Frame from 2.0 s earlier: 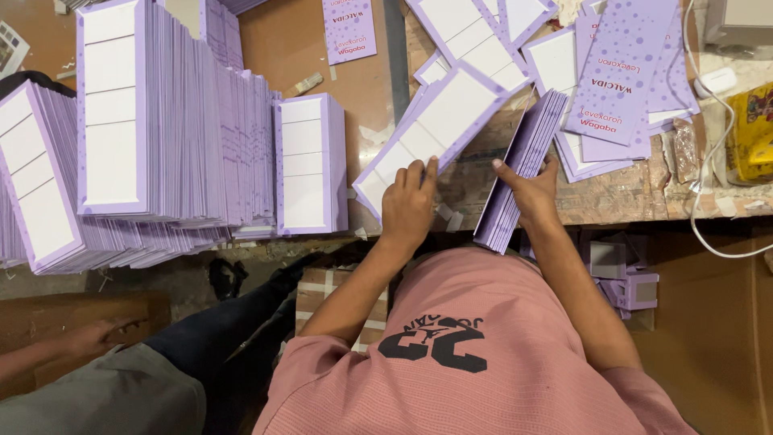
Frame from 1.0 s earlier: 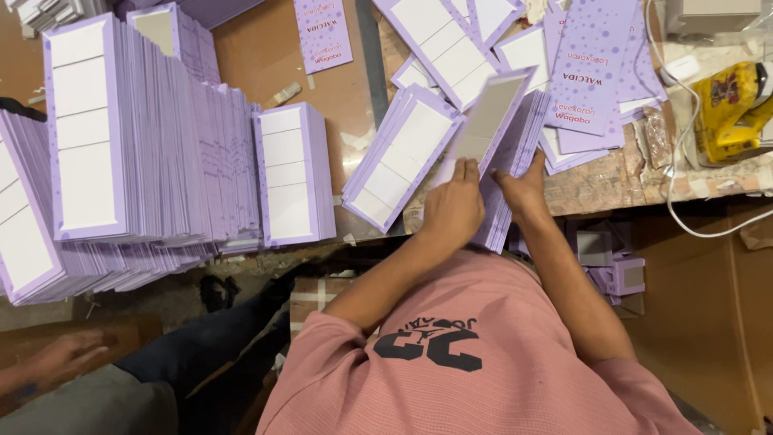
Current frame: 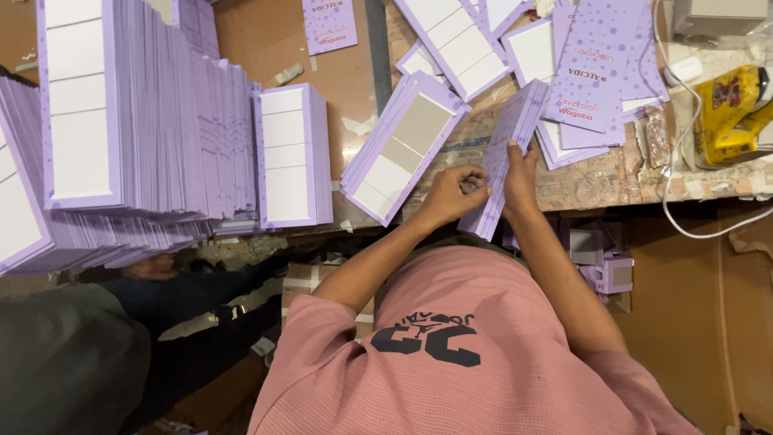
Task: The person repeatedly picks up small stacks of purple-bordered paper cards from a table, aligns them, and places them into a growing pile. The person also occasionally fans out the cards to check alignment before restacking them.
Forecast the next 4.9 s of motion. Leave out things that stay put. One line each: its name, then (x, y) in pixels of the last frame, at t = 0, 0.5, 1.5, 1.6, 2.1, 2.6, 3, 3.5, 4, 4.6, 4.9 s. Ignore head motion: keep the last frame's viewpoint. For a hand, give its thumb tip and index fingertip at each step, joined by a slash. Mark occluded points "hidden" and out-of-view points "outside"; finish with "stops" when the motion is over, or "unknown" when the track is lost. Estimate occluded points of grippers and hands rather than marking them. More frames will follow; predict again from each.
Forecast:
purple-bordered white card: hidden hidden (474, 153) (471, 150) (377, 109) (370, 142) (399, 143) stops
purple-bordered white card: hidden hidden hidden hidden hidden hidden hidden hidden hidden (470, 141) (480, 98)
left hand: (488, 192)/(485, 176) (483, 185)/(483, 178) (467, 168)/(461, 155) (463, 165)/(456, 149) (359, 111)/(354, 100) (341, 137)/(346, 150) (378, 185)/(380, 180) (465, 183)/(462, 182) (480, 176)/(474, 169) (447, 163)/(442, 151) (444, 163)/(443, 148)
right hand: (513, 143)/(526, 132) (503, 143)/(520, 138) (502, 144)/(521, 141) (502, 145)/(523, 143) (503, 144)/(522, 141) (503, 143)/(523, 136) (497, 142)/(520, 134) (491, 140)/(516, 132) stops

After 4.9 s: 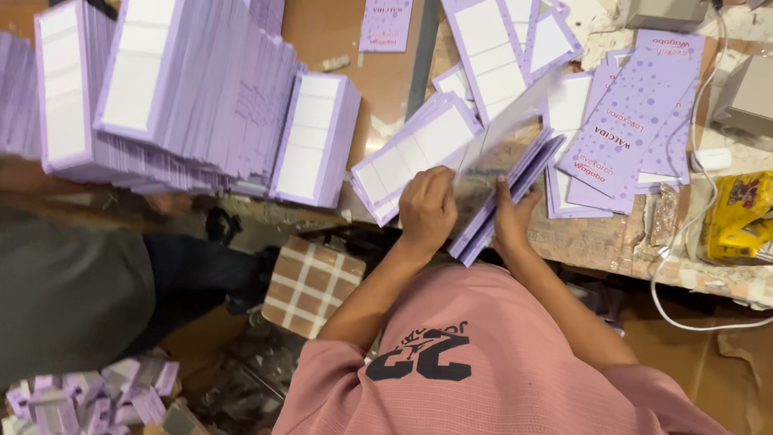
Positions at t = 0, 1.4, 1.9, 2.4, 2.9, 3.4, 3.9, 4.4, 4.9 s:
purple-bordered white card: (498, 135) (416, 166) (418, 167) (418, 167) (418, 167) (418, 167) (418, 167) (418, 167) hidden
purple-bordered grey and white card: hidden hidden hidden hidden hidden hidden (496, 180) (417, 121) (406, 162)
left hand: (447, 185)/(450, 171) (417, 203)/(421, 187) (478, 211)/(476, 200) (488, 207)/(484, 198) (482, 212)/(480, 204) (498, 212)/(491, 199) (490, 197)/(485, 178) (416, 154)/(412, 153) (391, 172)/(389, 167)

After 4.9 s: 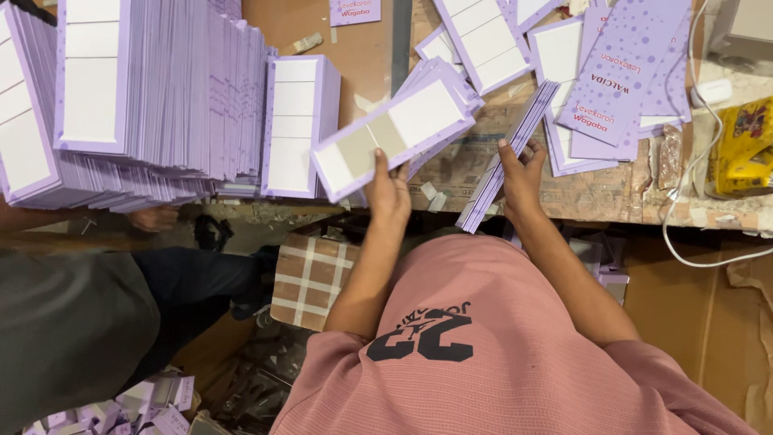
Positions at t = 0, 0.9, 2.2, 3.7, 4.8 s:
left hand: (379, 152)/(375, 147) (497, 181)/(488, 173) (397, 186)/(399, 172) (500, 175)/(500, 163) (493, 167)/(494, 150)
right hand: (503, 145)/(524, 139) (513, 145)/(531, 142) (512, 146)/(529, 142) (521, 143)/(528, 141) (512, 144)/(529, 141)

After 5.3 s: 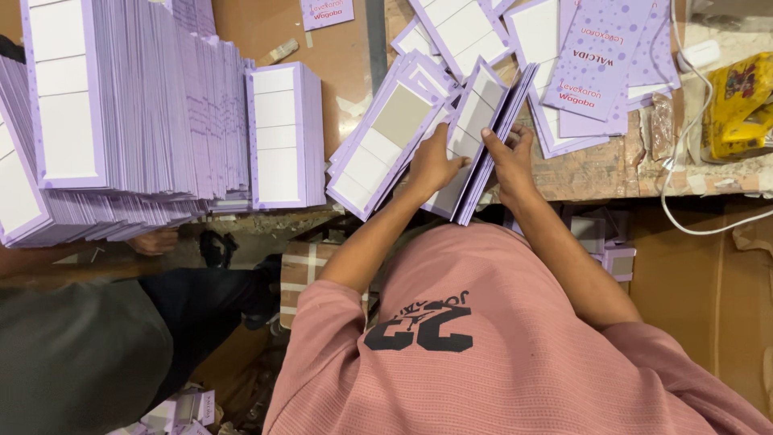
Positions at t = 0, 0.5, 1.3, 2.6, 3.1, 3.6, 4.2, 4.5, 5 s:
purple-bordered white card: (466, 135) (368, 94) (380, 132) hidden hidden hidden hidden hidden hidden
purple-bordered card with grey patch: hidden hidden hidden (381, 127) (391, 140) stops
left hand: (465, 161)/(447, 133) (352, 120)/(330, 113) (402, 176)/(409, 180) (368, 178)/(368, 154) (454, 165)/(446, 159) (478, 154)/(477, 149) (486, 147)/(480, 149) (486, 147)/(478, 151) (482, 154)/(483, 144)

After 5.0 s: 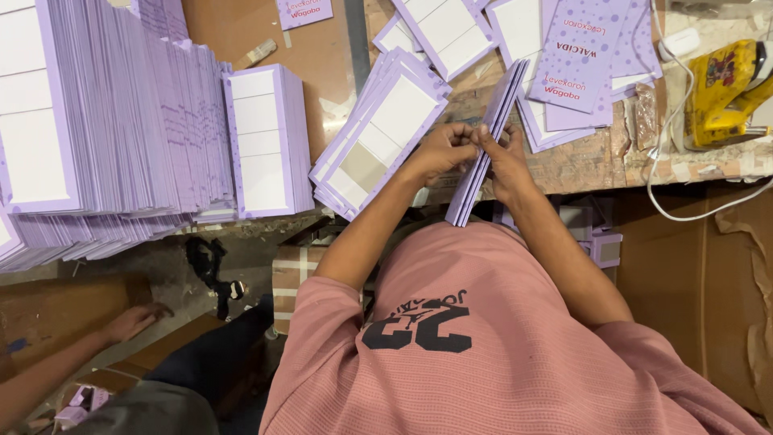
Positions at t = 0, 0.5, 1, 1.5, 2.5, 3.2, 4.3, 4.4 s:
left hand: (477, 153)/(477, 143) (477, 149)/(476, 139) (486, 151)/(481, 140) (485, 152)/(482, 136) (484, 151)/(472, 126) (477, 144)/(463, 117) stops

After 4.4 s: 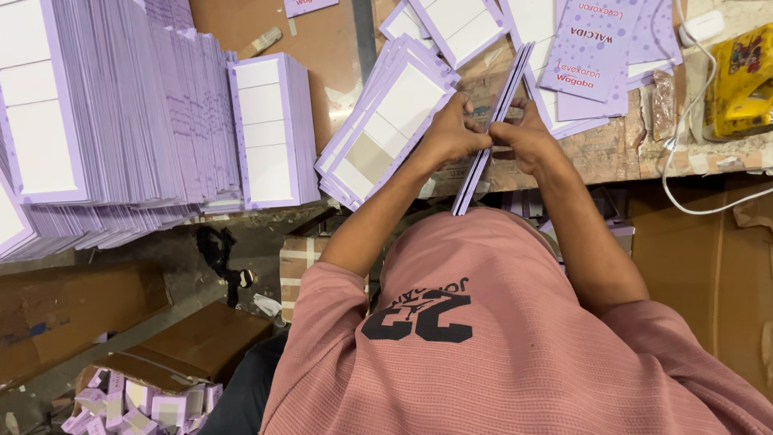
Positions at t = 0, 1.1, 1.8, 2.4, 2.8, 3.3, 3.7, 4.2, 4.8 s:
bundle of purple cards: (493, 128) (508, 136) (499, 131) (493, 127) (491, 132) (489, 127) (494, 130) (493, 124) (491, 121)
purple-bordered white card: hidden (487, 127) (343, 115) (368, 143) (363, 138) (363, 138) (363, 138) hidden hidden
purple-bordered white card: hidden hidden hidden hidden hidden hidden (455, 123) (377, 125) (375, 125)
left hand: (485, 142)/(471, 109) (454, 197)/(450, 172) (291, 171)/(293, 163) (439, 93)/(403, 99) (472, 108)/(470, 77) (479, 140)/(465, 110) (451, 130)/(457, 102) (403, 149)/(394, 116) (484, 140)/(481, 127)
right hand: (492, 131)/(511, 103) (485, 147)/(525, 104) (490, 141)/(524, 98) (487, 135)/(517, 97) (513, 105)/(523, 98) (504, 104)/(513, 92) stops

